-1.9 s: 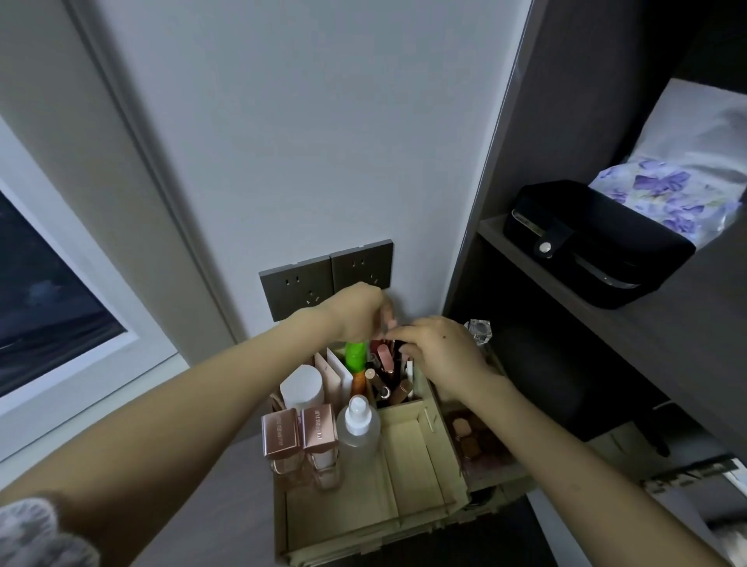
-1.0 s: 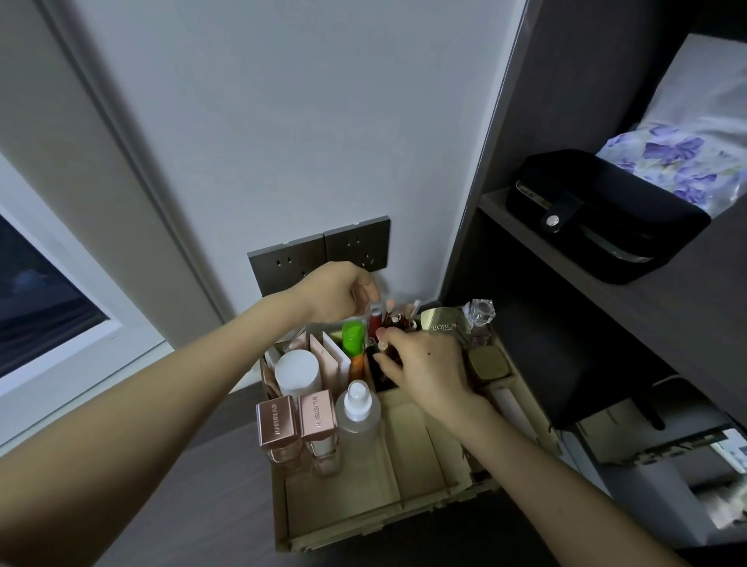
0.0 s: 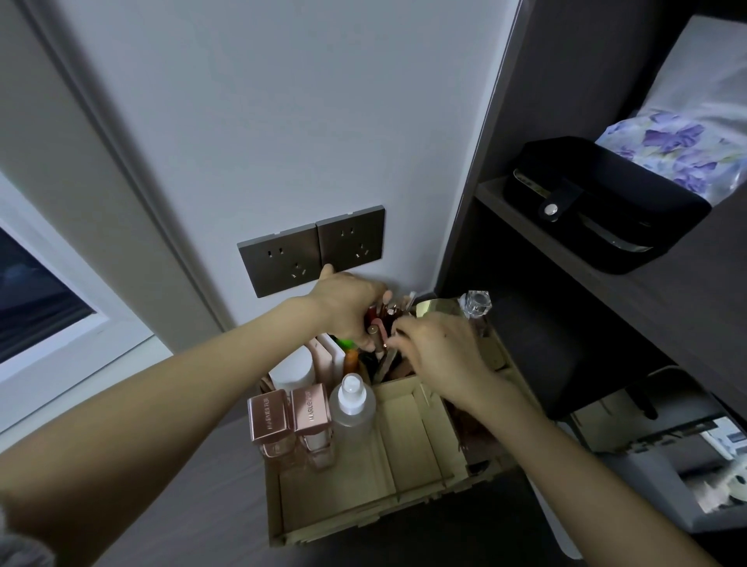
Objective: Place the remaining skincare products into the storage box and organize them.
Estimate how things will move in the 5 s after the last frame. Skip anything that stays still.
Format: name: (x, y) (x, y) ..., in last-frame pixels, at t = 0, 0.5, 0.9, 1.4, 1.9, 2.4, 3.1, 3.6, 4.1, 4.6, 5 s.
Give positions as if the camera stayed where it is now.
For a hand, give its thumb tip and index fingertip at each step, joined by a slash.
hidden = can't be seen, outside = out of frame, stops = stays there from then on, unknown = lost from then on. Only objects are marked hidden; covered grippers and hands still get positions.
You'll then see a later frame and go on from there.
slim beige-capped makeup tube: (376, 339) (375, 342) (388, 353) (387, 356) (386, 360) hidden hidden (389, 354) (382, 348) (383, 352) (383, 358)
left hand: (374, 344)/(381, 300) (364, 359)/(370, 305) (377, 342)/(368, 291) (380, 333)/(375, 287) (370, 325)/(371, 274) (334, 277)/(347, 270) (347, 303)/(362, 296) (356, 320)/(361, 314) (382, 330)/(378, 320) stops
right hand: (381, 330)/(390, 326) (386, 359)/(395, 335) (413, 352)/(406, 343) (392, 352)/(384, 339) (390, 361)/(384, 336) (356, 363)/(370, 352) (371, 317)/(374, 313) (405, 366)/(419, 358) (395, 357)/(406, 350) (401, 366)/(415, 360) (390, 356)/(395, 351)

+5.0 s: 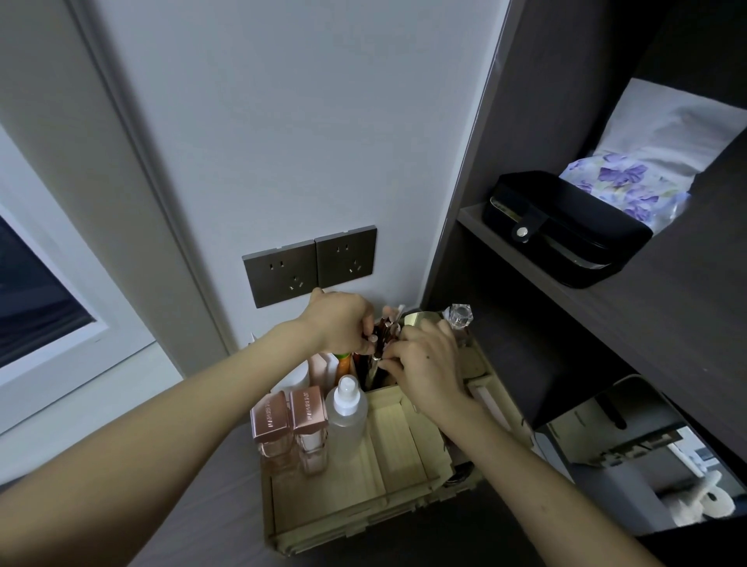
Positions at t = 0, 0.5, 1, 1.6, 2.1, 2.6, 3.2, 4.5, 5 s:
left hand: (374, 341)/(371, 330) (374, 340)/(367, 328) (370, 339)/(365, 331) (342, 319)/(352, 318) (328, 309)/(342, 316) (290, 322)/(299, 327) (245, 437)/(248, 445) (247, 453)/(252, 457) (253, 451)/(254, 465)
right hand: (381, 364)/(385, 359) (390, 341)/(396, 337) (382, 325)/(383, 332) (388, 366)/(396, 364) (387, 358)/(393, 355) (421, 362)/(424, 362) (419, 370)/(415, 365) (399, 352)/(402, 353) (401, 357)/(410, 356)

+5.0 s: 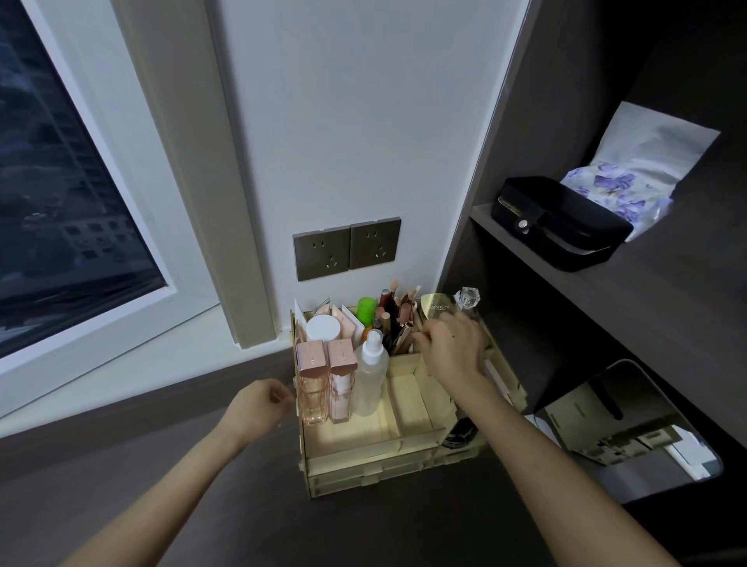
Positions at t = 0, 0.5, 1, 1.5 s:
wooden cosmetics storage box: (397, 386) (394, 387) (393, 377) (394, 369)
left hand: (292, 394)/(292, 406) (299, 414)/(309, 414) (313, 411)/(317, 412) (316, 408)/(321, 410)
right hand: (417, 327)/(424, 328) (521, 388)/(518, 390) (514, 371)/(508, 372) (507, 351)/(502, 347)

